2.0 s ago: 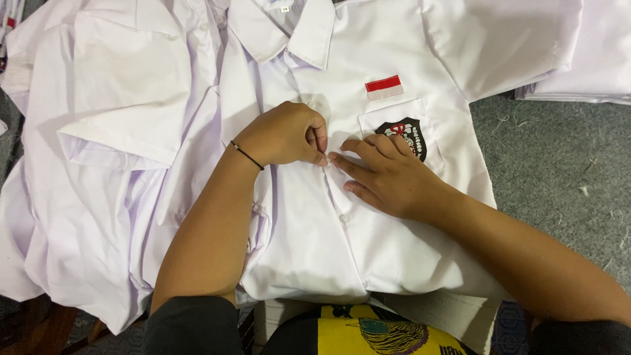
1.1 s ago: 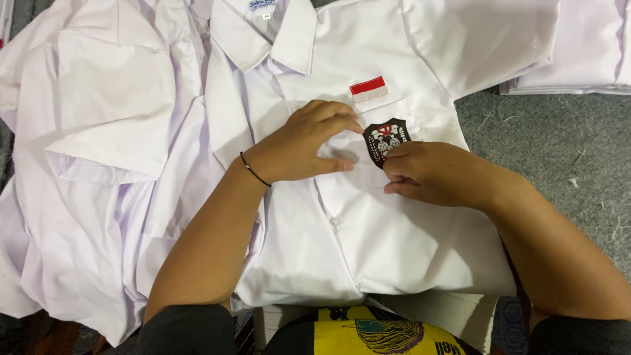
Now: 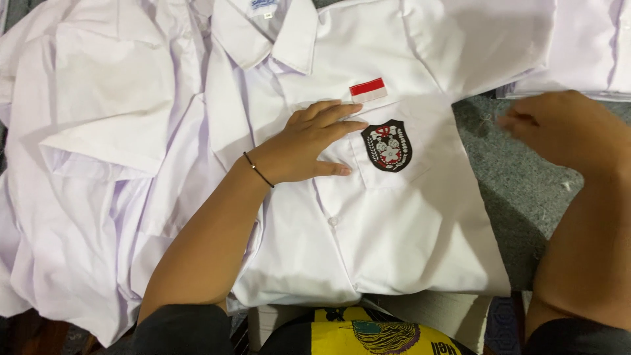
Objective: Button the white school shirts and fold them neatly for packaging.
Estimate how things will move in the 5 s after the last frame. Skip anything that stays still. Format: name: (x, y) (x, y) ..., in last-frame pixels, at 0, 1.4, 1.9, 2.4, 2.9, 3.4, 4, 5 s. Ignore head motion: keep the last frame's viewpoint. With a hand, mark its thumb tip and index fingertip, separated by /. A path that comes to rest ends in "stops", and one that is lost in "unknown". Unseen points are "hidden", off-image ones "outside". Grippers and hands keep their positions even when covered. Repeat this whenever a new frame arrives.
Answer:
right hand: (501, 121)/(535, 140) (489, 133)/(524, 145) (463, 101)/(468, 114) (481, 106)/(475, 115) (495, 116)/(495, 106) (515, 87)/(530, 61) (534, 81)/(524, 88) (330, 232)/(332, 216)

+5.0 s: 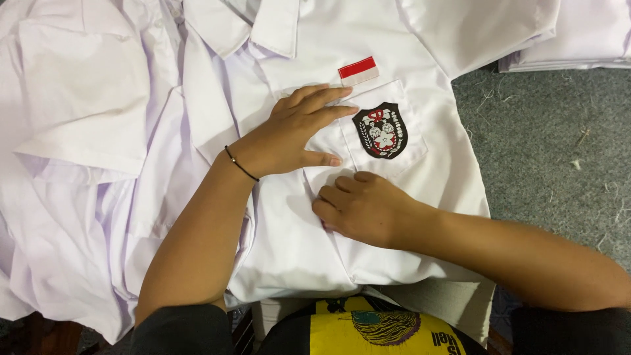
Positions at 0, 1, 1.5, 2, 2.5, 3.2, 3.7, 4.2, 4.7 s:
left hand: (335, 163)/(352, 115) (336, 165)/(352, 111) (335, 159)/(346, 97) stops
right hand: (323, 223)/(325, 206) (350, 170)/(351, 165) (355, 168)/(366, 170) (366, 163)/(372, 155) (392, 84)/(411, 81) (397, 75)/(415, 77) (419, 159)/(461, 162) (435, 145)/(468, 153) (426, 155)/(447, 163)

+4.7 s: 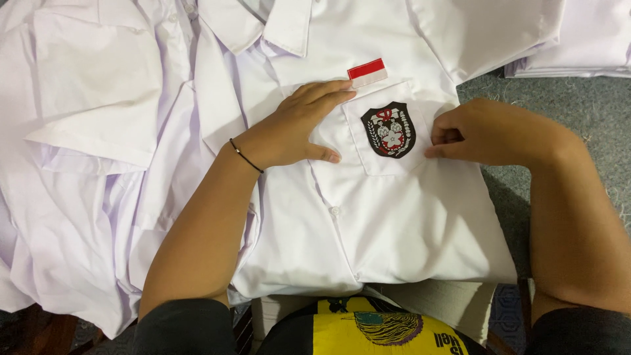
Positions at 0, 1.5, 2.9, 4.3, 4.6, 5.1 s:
white school shirt with flag patch and pocket badge: (333, 156) (333, 156) (349, 173) (328, 106) (332, 109) (338, 110)
left hand: (335, 162)/(354, 94) (335, 168)/(338, 89) (216, 51)/outside (332, 183)/(332, 177) (332, 184)/(330, 183) (336, 179)/(345, 166)
right hand: (429, 153)/(449, 161) (401, 124)/(418, 136) (490, 109)/(504, 122) (351, 171)/(355, 169) (352, 176)/(357, 178) (365, 188)/(358, 166)

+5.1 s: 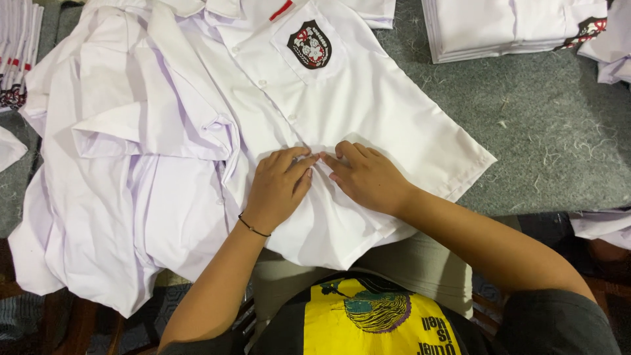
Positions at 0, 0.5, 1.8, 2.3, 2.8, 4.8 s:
white school shirt with flag patch and pocket badge: (304, 114) (301, 115) (300, 119) (300, 119) (300, 120) (370, 119)
left hand: (309, 172)/(316, 161) (306, 170)/(317, 158) (375, 230)/(378, 210) (368, 201)/(370, 202) (369, 201)/(368, 205) (364, 252)/(374, 256)
right hand: (333, 176)/(327, 161) (336, 182)/(324, 167) (392, 219)/(385, 211) (391, 199)/(390, 199) (388, 203)/(387, 201) (515, 76)/(574, 29)

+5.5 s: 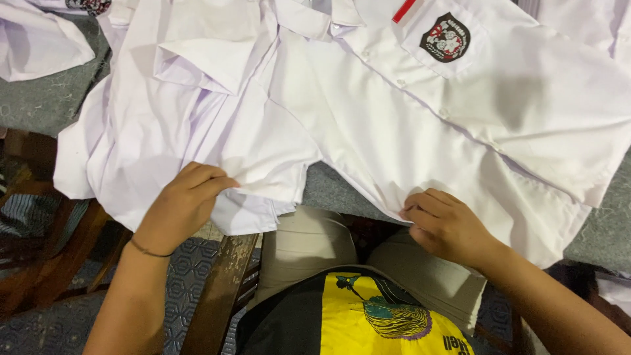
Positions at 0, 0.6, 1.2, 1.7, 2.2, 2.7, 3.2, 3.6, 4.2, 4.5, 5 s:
white school shirt with flag patch and pocket badge: (439, 116) (414, 126) (401, 124) (403, 125) (401, 128) (424, 126) (436, 121) (428, 120) (429, 122) (429, 122) (434, 121)
left hand: (214, 185)/(234, 184) (206, 181)/(203, 171) (227, 200)/(224, 185) (230, 195)/(226, 180) (229, 195)/(223, 180) (281, 212)/(288, 202) (269, 211)/(274, 209) (283, 210)/(291, 228) (284, 215)/(290, 222) (284, 215)/(290, 222) (290, 214)/(295, 220)
right hand: (411, 217)/(408, 221) (337, 211)/(347, 207) (257, 204)/(256, 190) (245, 196)/(253, 194) (263, 169)/(266, 173) (291, 194)/(287, 188) (308, 207)/(308, 217) (296, 186)/(294, 180) (305, 200)/(302, 203) (310, 200)/(295, 197) (305, 198)/(304, 194)

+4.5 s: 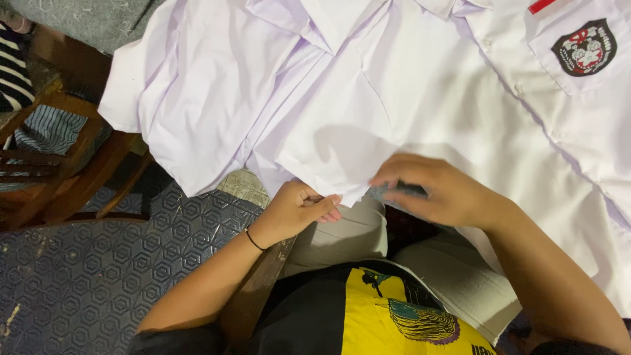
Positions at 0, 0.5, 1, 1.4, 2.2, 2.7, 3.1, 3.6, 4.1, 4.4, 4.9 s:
white school shirt with flag patch and pocket badge: (521, 134) (524, 133) (526, 132) (538, 125) stops
left hand: (340, 202)/(341, 209) (345, 202)/(346, 208) (334, 212)/(338, 215) (380, 202)/(391, 195) (388, 158)/(380, 120) (386, 165)/(390, 129) (385, 161)/(391, 125) (392, 165)/(394, 128) (393, 164)/(390, 132) (393, 162)/(396, 124) (359, 88)/(350, 77)
right hand: (385, 198)/(370, 190) (371, 191)/(371, 186) (415, 162)/(415, 141) (400, 166)/(405, 152) (372, 109)/(372, 102) (346, 91)/(341, 83) (373, 93)/(369, 91) (366, 84)/(368, 66) (351, 87)/(351, 84) (393, 72)/(395, 84) (369, 70)/(367, 69)

